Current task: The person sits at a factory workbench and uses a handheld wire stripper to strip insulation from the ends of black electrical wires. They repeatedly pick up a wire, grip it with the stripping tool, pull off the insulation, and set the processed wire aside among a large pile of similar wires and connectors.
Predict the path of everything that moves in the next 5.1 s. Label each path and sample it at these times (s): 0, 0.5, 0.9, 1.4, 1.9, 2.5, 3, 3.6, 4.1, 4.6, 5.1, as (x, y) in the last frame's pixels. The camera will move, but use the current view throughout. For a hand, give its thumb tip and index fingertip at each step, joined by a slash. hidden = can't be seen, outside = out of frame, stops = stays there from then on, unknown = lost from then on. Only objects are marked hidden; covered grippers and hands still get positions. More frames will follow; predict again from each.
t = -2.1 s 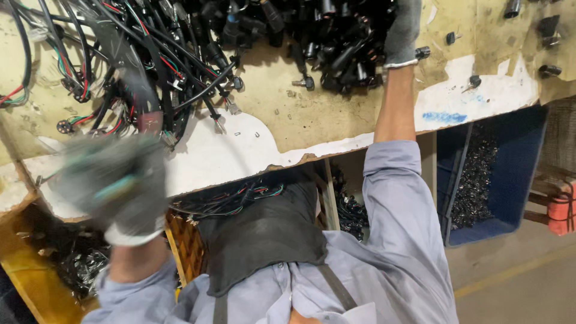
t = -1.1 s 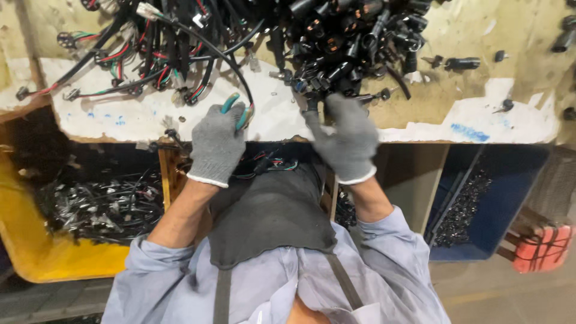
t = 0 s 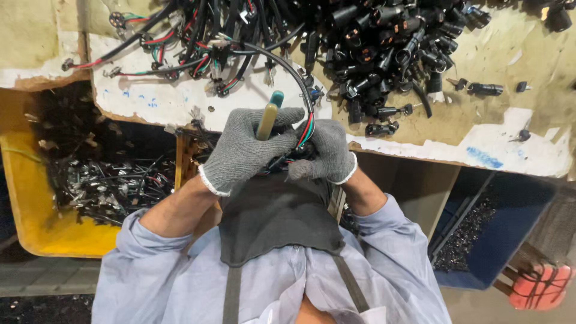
teal-handled pliers: (270, 115) (174, 154) (277, 156) (253, 96) (218, 84) (269, 128) (259, 125) (274, 127) (258, 177) outside (274, 38)
black cable with colored wires: (286, 65) (278, 86) (205, 152) hidden hidden hidden hidden hidden hidden hidden hidden
black cable with colored wires: hidden hidden hidden (263, 62) (260, 55) (279, 81) (289, 81) (293, 78) (271, 106) (229, 140) (229, 140)
black ignition switch: (304, 151) (289, 164) hidden hidden hidden hidden hidden hidden hidden hidden hidden
black ignition switch: hidden hidden hidden hidden (314, 109) (307, 131) (307, 148) (310, 153) hidden hidden hidden
left hand: (293, 139)/(297, 116) (261, 157)/(261, 142) (293, 166)/(288, 157) (265, 118)/(255, 103) (250, 105)/(249, 85) (287, 151)/(294, 140) (288, 141)/(291, 123) (302, 142)/(304, 120) (293, 189)/(289, 181) outside (262, 37)/(252, 31)
right hand: (289, 180)/(293, 133) (275, 173)/(284, 154) (275, 191)/(263, 173) (333, 88)/(330, 82) (312, 134)/(316, 99) (290, 142)/(295, 112) (299, 153)/(305, 133) (292, 177)/(306, 141) (279, 178)/(279, 163) (297, 112)/(303, 88) (340, 38)/(344, 31)

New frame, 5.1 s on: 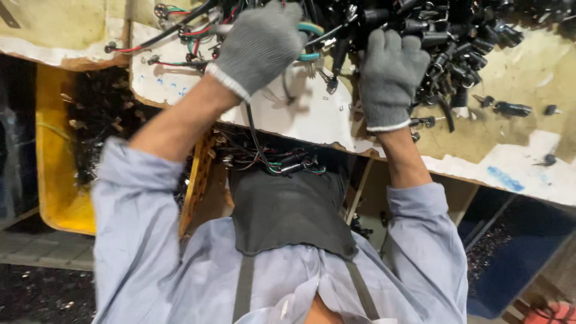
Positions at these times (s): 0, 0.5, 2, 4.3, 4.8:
teal-handled pliers: (308, 41) (295, 90) (300, 139) hidden (263, 49)
black cable with colored wires: hidden (290, 52) (335, 87) hidden hidden
black ignition switch: hidden (417, 106) (324, 156) hidden hidden
left hand: (297, 39)/(287, 32) (309, 117)/(292, 102) (311, 146)/(319, 126) unknown
right hand: (371, 46)/(376, 40) (423, 118)/(405, 96) (298, 170)/(312, 141) outside unknown

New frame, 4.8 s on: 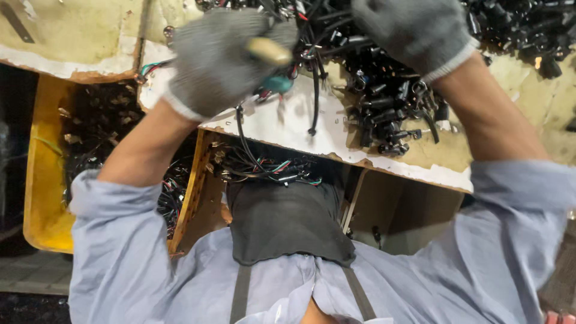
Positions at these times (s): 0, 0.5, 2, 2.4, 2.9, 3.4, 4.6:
teal-handled pliers: (273, 65) (259, 84) (285, 101) (292, 138) (296, 144) (270, 207) (246, 36)
black cable with colored wires: hidden hidden (304, 63) (300, 93) (329, 115) (299, 129) (221, 190)
black ignition switch: hidden (398, 52) (333, 151) (318, 160) (319, 167) hidden hidden
left hand: (280, 53)/(260, 35) (286, 88)/(282, 77) (298, 114)/(293, 107) (310, 159)/(314, 144) (311, 165)/(308, 153) (308, 238)/(309, 218) (261, 61)/(246, 64)

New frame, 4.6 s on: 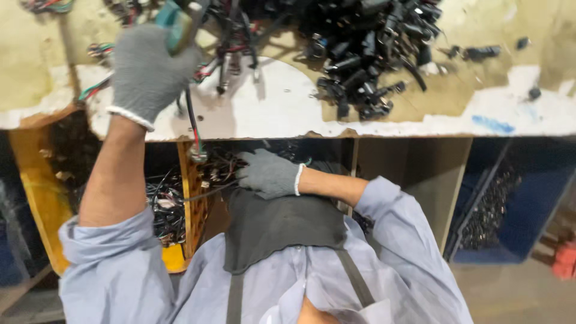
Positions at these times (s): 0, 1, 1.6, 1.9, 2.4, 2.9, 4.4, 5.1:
teal-handled pliers: (177, 25) (243, 126) (239, 105) (212, 104) (262, 139) (304, 244) (255, 136) (273, 175)
black cable with colored wires: hidden (257, 67) (255, 51) (251, 48) (274, 80) (222, 165) hidden hidden
black cable with colored wires: hidden (266, 69) (266, 69) (266, 69) (266, 69) (266, 69) (262, 84) (201, 157)
black ignition switch: hidden (351, 101) (317, 147) (302, 145) (295, 152) hidden hidden hidden
left hand: (202, 49)/(190, 56) (244, 128)/(243, 117) (244, 121)/(240, 104) (243, 119)/(241, 101) (273, 152)/(278, 129) (304, 215)/(304, 200) (276, 150)/(276, 129) (288, 188)/(281, 169)
right hand: (256, 191)/(248, 185) (345, 107)/(359, 90) (309, 150)/(311, 147) (285, 154)/(296, 138) (272, 173)/(279, 142) (267, 207)/(268, 189) (276, 182)/(271, 138) (274, 205)/(268, 186)

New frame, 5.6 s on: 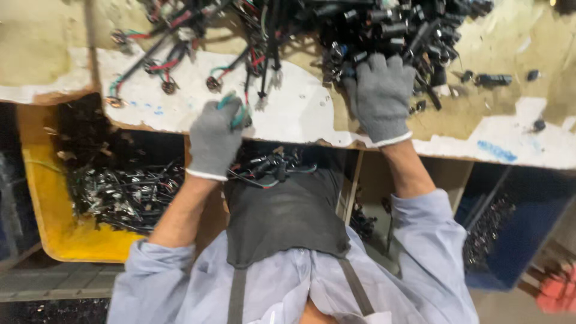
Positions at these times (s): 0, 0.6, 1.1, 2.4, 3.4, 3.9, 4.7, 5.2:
teal-handled pliers: (233, 110) (231, 101) (264, 127) (233, 89) (252, 111) (267, 134) (269, 279) (240, 74)
black cable with colored wires: (248, 67) (255, 73) (263, 90) (253, 197) hidden hidden hidden hidden
black cable with colored wires: hidden hidden hidden hidden (283, 80) (314, 104) (272, 147) hidden
black ignition switch: hidden (338, 132) (297, 148) hidden hidden hidden hidden hidden
black ignition switch: hidden hidden hidden hidden (338, 105) (302, 162) hidden hidden
left hand: (243, 117)/(239, 106) (251, 117)/(246, 95) (283, 144)/(287, 121) (256, 91)/(239, 77) (239, 127)/(254, 111) (291, 157)/(297, 139) (291, 262)/(303, 254) (264, 83)/(246, 87)
right hand: (349, 86)/(363, 76) (308, 124)/(327, 115) (284, 178)/(283, 132) (283, 188)/(275, 181) (307, 132)/(325, 104) (278, 181)/(282, 137) (287, 200)/(287, 189) (280, 195)/(276, 167)

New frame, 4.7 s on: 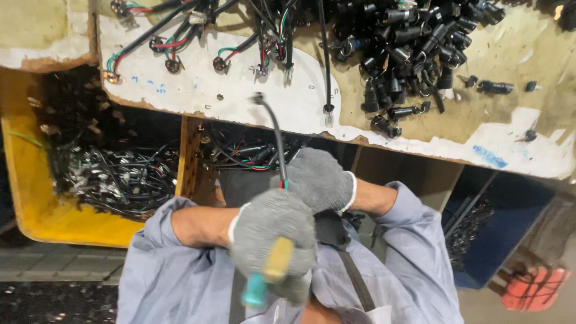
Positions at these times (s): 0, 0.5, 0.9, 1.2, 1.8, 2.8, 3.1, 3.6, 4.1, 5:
teal-handled pliers: (268, 270) (250, 59) (249, 62) (239, 70) (248, 67) (210, 126) (260, 118) (277, 126) (298, 199) (261, 37)
black cable with colored wires: hidden hidden hidden hidden (253, 35) (254, 66) (268, 83) (268, 82) (261, 97) (307, 79)
black ignition switch: hidden hidden hidden (392, 114) (323, 98) (315, 135) (305, 154) (305, 147) (316, 143) (333, 138)
left hand: (291, 254)/(304, 246) (274, 70)/(255, 73) (270, 68)/(256, 77) (257, 80)/(244, 86) (262, 86)/(249, 65) (260, 138)/(259, 110) (293, 142)/(295, 112) (290, 135)/(294, 109) (312, 188)/(304, 175) (281, 55)/(248, 69)
right hand: (286, 192)/(288, 181) (282, 186)/(281, 157) (354, 105)/(371, 102) (370, 109)/(391, 102) (306, 94)/(323, 89) (293, 143)/(311, 125) (293, 187)/(289, 133) (283, 163)/(294, 140) (285, 164)/(283, 147) (343, 131)/(329, 131)

